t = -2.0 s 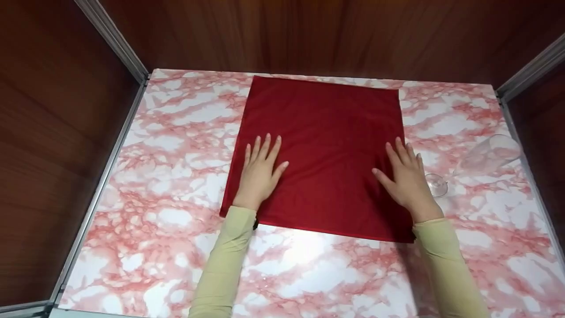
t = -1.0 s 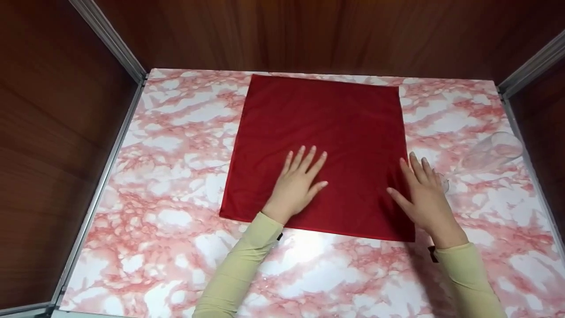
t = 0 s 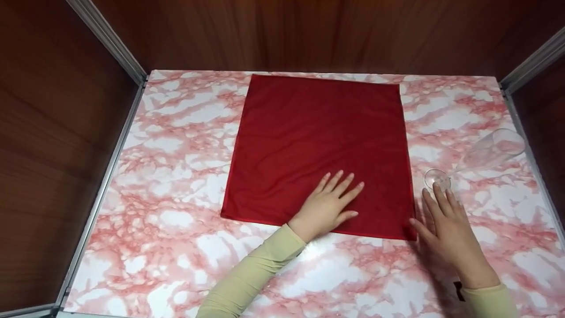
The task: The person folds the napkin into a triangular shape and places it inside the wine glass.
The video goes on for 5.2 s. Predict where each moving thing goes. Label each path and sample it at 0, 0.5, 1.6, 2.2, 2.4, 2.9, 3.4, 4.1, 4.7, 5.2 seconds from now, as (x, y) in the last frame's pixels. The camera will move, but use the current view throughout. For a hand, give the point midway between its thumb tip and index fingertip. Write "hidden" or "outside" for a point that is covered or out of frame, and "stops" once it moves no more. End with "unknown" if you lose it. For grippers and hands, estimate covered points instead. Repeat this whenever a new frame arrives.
left hand: (365, 196) (381, 211) (393, 231) (394, 231) (393, 231) (395, 234) (395, 236) (398, 231) (399, 233) (394, 230)
right hand: (421, 203) (414, 215) (404, 227) (404, 227) (404, 226) (406, 226) (408, 225) (408, 222) (410, 223) (417, 219)

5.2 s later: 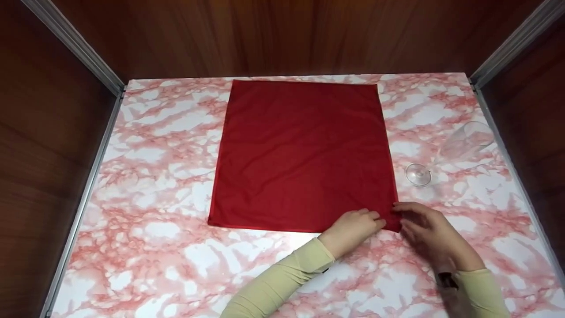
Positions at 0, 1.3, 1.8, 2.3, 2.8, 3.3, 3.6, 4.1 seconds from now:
left hand: (380, 225) (362, 204) (363, 204) (349, 187) (329, 177) (315, 179) (310, 179) (306, 183)
right hand: (401, 213) (396, 197) (384, 183) (373, 171) (374, 167) (371, 172) (368, 180) (366, 191)

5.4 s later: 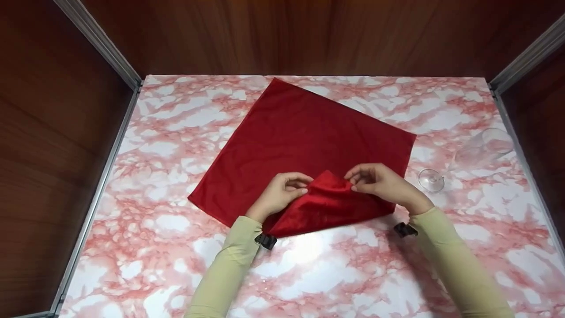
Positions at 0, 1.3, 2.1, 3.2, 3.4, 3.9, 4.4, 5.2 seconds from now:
red cloth napkin: (307, 163) (300, 152) (299, 147) (305, 163) (305, 163) (305, 160) (304, 154) (304, 151)
left hand: (315, 183) (288, 119) (282, 107) (292, 130) (293, 131) (290, 122) (289, 105) (289, 97)
right hand: (353, 182) (318, 113) (327, 113) (342, 139) (339, 139) (330, 126) (332, 108) (327, 98)

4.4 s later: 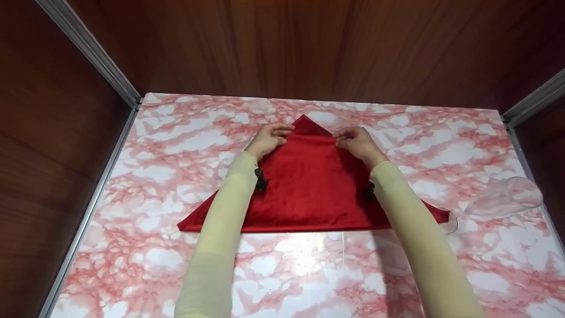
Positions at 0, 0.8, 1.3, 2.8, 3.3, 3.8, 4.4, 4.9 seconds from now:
left hand: (294, 132) (294, 123) (292, 122) (282, 129) (269, 143) (269, 177) (247, 204) (243, 207)
right hand: (339, 138) (334, 126) (336, 125) (341, 127) (362, 144) (368, 172) (384, 195) (391, 202)

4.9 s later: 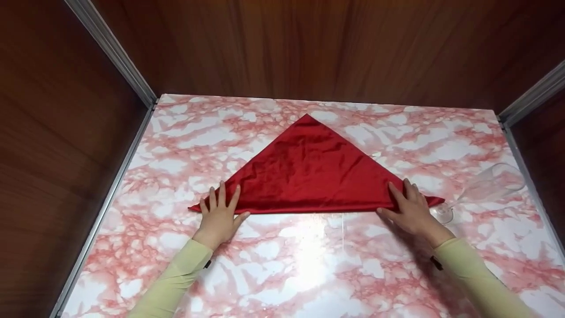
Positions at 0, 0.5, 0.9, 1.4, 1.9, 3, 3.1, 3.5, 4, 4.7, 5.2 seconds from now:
right hand: (388, 193) (388, 192) (387, 193) (353, 210) (320, 223) (351, 223) (360, 221) (397, 215) (403, 216) (400, 217) (376, 204)

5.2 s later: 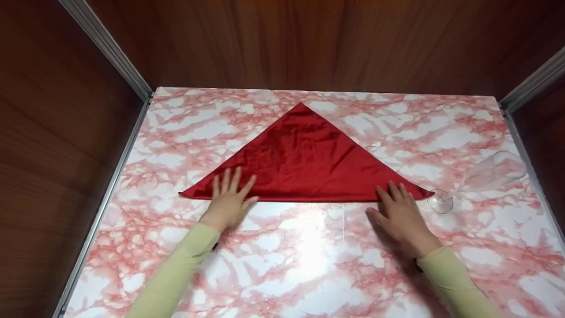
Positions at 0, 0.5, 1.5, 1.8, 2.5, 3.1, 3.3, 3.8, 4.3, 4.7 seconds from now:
red cloth napkin: (304, 164) (304, 164) (303, 164) (302, 165) (301, 165) (306, 158) (307, 157) (313, 154) stops
left hand: (261, 184) (271, 154) unknown
right hand: (376, 195) (322, 193) (301, 190) (302, 190) (307, 188) (322, 180) (329, 177) (338, 168) (311, 188) (305, 194)

